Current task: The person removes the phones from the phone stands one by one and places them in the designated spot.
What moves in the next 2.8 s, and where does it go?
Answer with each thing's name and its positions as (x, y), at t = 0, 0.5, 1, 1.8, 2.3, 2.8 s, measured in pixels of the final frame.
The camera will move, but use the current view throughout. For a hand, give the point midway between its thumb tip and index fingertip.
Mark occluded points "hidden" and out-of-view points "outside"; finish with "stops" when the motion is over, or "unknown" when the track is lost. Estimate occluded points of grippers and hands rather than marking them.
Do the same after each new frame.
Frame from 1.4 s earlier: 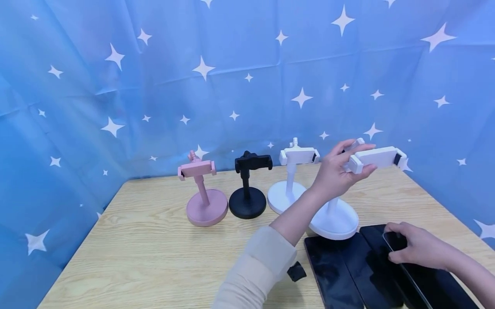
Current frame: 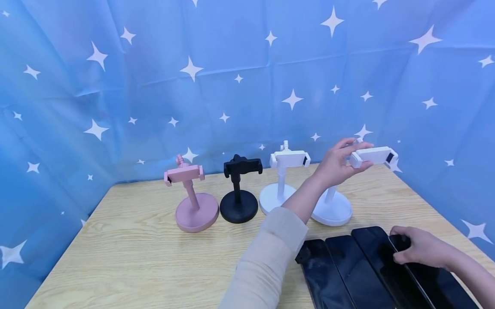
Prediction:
black smartphone with silver edge: (429, 276) (431, 260) (429, 258) (426, 257) (427, 259) hidden
left hand: (378, 155) (368, 156) (368, 156) (367, 155) (364, 156) unknown
right hand: (397, 247) (397, 235) (399, 234) (390, 229) (390, 228) unknown

